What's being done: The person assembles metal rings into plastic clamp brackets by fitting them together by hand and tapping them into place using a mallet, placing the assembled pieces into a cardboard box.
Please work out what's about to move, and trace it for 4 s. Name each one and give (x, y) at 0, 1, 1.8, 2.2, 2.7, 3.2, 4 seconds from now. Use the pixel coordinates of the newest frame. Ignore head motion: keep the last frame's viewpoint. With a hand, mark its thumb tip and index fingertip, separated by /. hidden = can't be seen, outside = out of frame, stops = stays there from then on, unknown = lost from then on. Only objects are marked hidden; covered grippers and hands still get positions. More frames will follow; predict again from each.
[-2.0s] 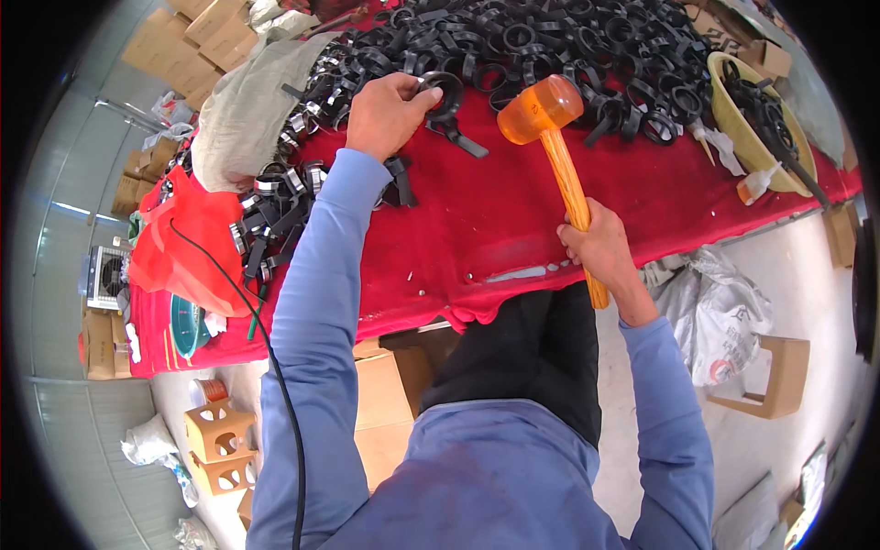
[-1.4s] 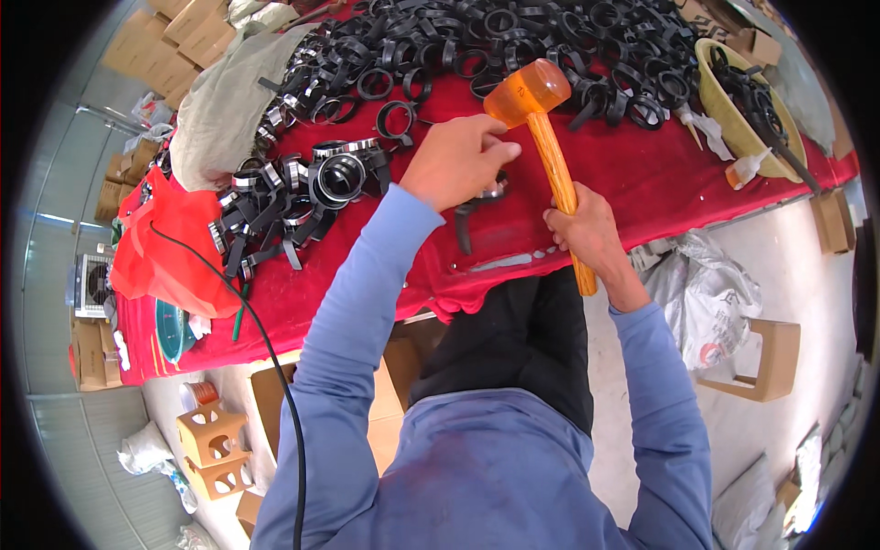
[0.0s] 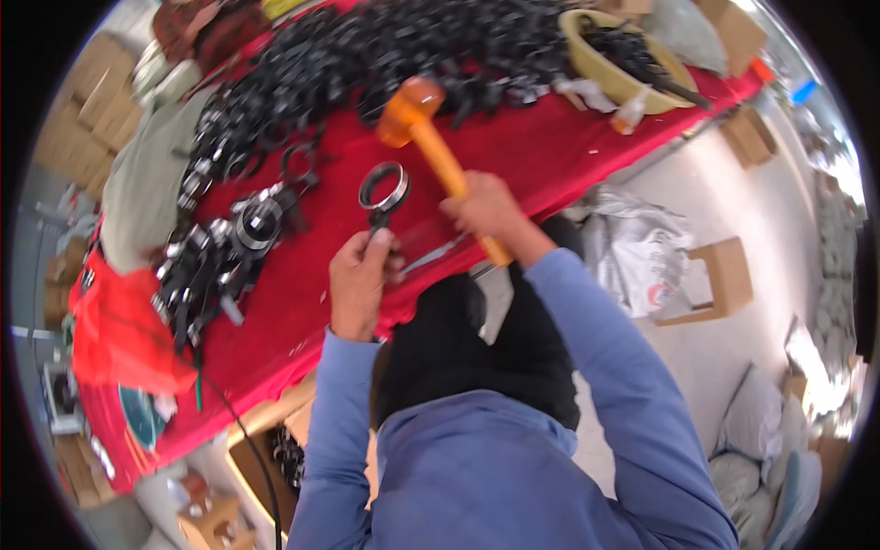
orange mallet with wooden handle: (428, 140) (411, 143) (502, 130) (521, 205) (510, 228) (565, 193) (476, 226)
black clamp bracket with metal ring: (384, 188) (452, 321) (444, 263) (440, 252) (444, 243) (448, 244) (444, 255)
left hand: (384, 236)/(391, 246) (460, 354)/(462, 342) (465, 292)/(473, 297) (460, 285)/(464, 293) (467, 283)/(466, 285) stops
right hand: (442, 205)/(450, 200) (428, 216)/(433, 209) (501, 224)/(508, 213) (527, 301)/(539, 289) (531, 316)/(546, 304) (556, 300)/(570, 289) (533, 292)/(535, 275)

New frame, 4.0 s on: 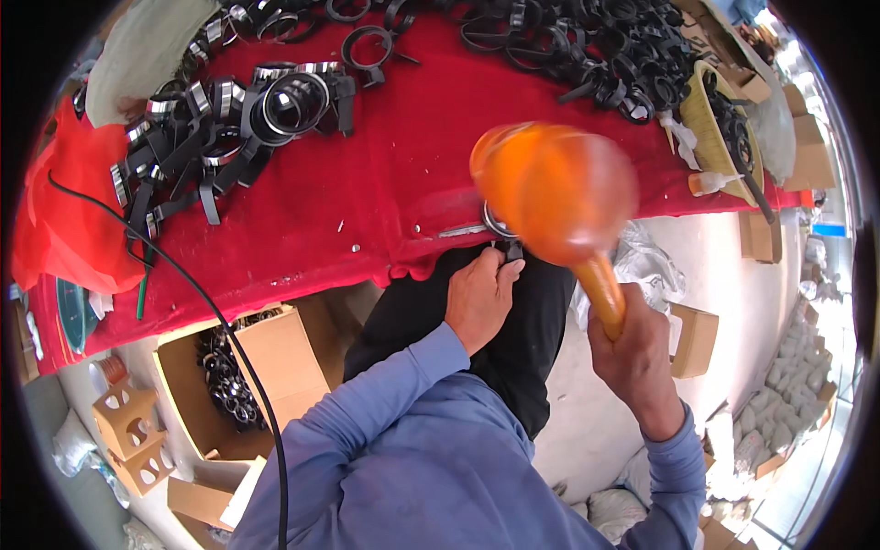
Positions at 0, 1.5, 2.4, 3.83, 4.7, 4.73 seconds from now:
orange mallet with wooden handle: (571, 223) (645, 192) (573, 197) (591, 175) (544, 97) (542, 97)
black clamp bracket with metal ring: (503, 224) (500, 210) (511, 211) (505, 324) hidden hidden
left hand: (521, 263)/(506, 269) (509, 260)/(497, 267) (516, 262)/(500, 267) (474, 323)/(480, 305) (377, 316)/(365, 295) (401, 287)/(390, 258)
right hand: (595, 319)/(607, 305) (617, 309)/(627, 301) (587, 301)/(601, 290) (526, 337)/(545, 300) (508, 178)/(521, 181) (507, 178)/(520, 180)

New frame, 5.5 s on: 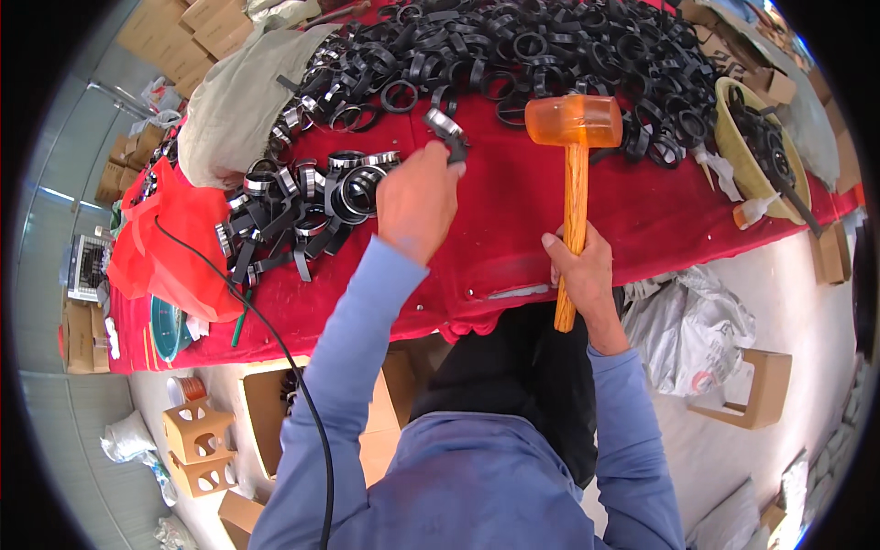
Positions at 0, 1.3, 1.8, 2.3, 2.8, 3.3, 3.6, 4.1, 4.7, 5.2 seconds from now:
orange mallet with wooden handle: (576, 158) (638, 260) (650, 293) (552, 275) (535, 218) (576, 251) (595, 259) (599, 269) (616, 273) (558, 242)
black clamp bracket with metal ring: (445, 129) (517, 272) (526, 273) (535, 290) (526, 273) (530, 278) (527, 274) (520, 274) (524, 274) (532, 277)
left hand: (451, 168)/(441, 163) (524, 323)/(525, 318) (531, 327)/(532, 320) (541, 329)/(531, 327) (534, 328)/(527, 326) (536, 329)/(529, 326) (530, 327)/(529, 321) (524, 325)/(524, 319) (529, 328)/(519, 326) (535, 328)/(525, 325)
right hand: (547, 236)/(558, 239) (593, 344)/(611, 340) (609, 377)/(622, 375) (610, 354)/(616, 335) (599, 316)/(613, 293) (611, 339)/(622, 319) (613, 349)/(624, 330) (603, 371)/(618, 359) (612, 352)/(622, 339) (609, 318)/(621, 301)

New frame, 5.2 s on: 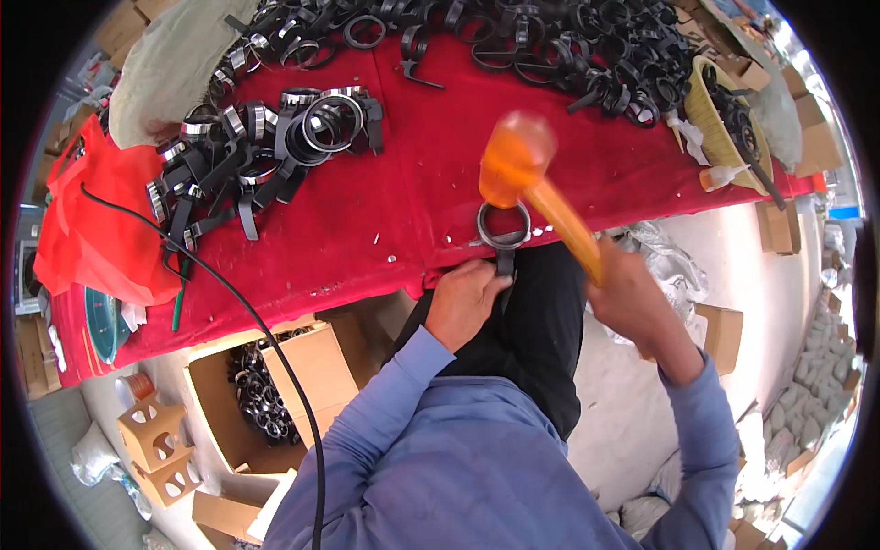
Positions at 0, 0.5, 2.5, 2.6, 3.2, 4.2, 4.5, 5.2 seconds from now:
orange mallet with wooden handle: (536, 188) (578, 130) (513, 111) (511, 110) (507, 114) (573, 144) (567, 247) (600, 224)
black clamp bracket with metal ring: (503, 225) (480, 252) hidden hidden hidden hidden hidden hidden
black clamp bracket with metal ring: (331, 121) (331, 121) (447, 180) (448, 181) (448, 207) (479, 223) (485, 224) (491, 225)
left hand: (507, 279)/(496, 277) (488, 292)/(491, 280) (445, 165)/(443, 149) (444, 161)/(442, 143) (482, 260)/(450, 260) (498, 269)/(496, 270) (500, 273)/(498, 270) (506, 272)/(499, 275)
right hand: (592, 265)/(603, 248) (569, 232)/(580, 227) (517, 197)/(525, 191) (515, 198)/(525, 193) (513, 200)/(523, 193) (552, 244)/(568, 241) (560, 328)/(573, 323) (596, 309)/(612, 298)

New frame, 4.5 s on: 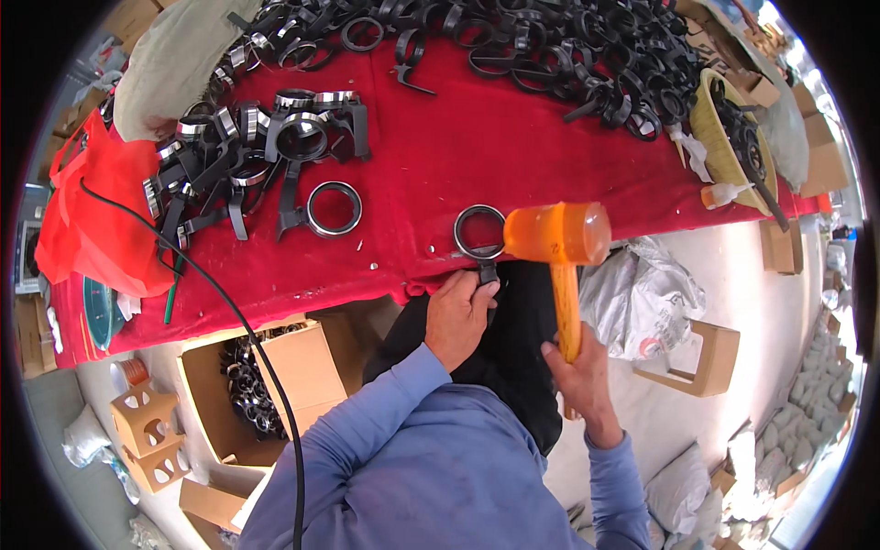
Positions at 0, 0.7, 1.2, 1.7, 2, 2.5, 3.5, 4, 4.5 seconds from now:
orange mallet with wooden handle: (562, 261) (596, 242) (517, 213) (596, 139) (545, 178) (573, 179) (585, 285) (558, 209) (544, 104)
black clamp bracket with metal ring: (480, 232) (486, 234) (500, 239) (488, 234) (485, 234) (479, 239) (497, 237) (487, 238) (489, 243)
left hand: (492, 283)/(490, 280) (497, 284)/(490, 286) (498, 286)/(489, 288) (494, 284)/(485, 288) (490, 286)/(484, 286) (490, 288)/(483, 290) (494, 290)/(481, 292) (487, 290)/(477, 292) (486, 293)/(474, 289)
right hand: (549, 344)/(563, 340) (585, 329)/(603, 320) (571, 301)/(583, 282) (608, 262)/(622, 249) (594, 280)/(607, 262) (606, 285)/(617, 268) (560, 340)/(574, 331) (579, 308)/(591, 296) (568, 237)/(583, 220)

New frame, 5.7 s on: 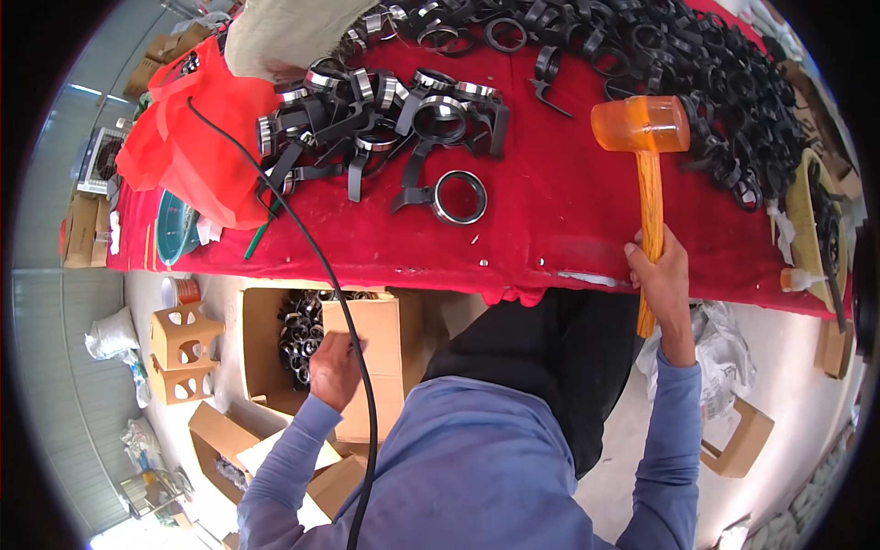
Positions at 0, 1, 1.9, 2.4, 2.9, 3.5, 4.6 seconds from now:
orange mallet with wooden handle: (646, 159) (672, 167) (678, 320) (709, 353) (687, 290) (707, 209) (672, 237)
black clamp bracket with metal ring: (458, 198) (551, 223) (609, 268) (618, 267) (620, 266) stops
left hand: (359, 344)/(354, 340) (528, 279)/(531, 287) (608, 309)/(607, 310) (611, 312)/(606, 315) (610, 309)/(602, 314) stops
right hand: (630, 246)/(639, 241) (653, 241)/(658, 235) (631, 379)/(642, 383) (637, 391)/(646, 392) (665, 372)/(679, 365) (696, 330)/(709, 318) (698, 352)/(710, 336)

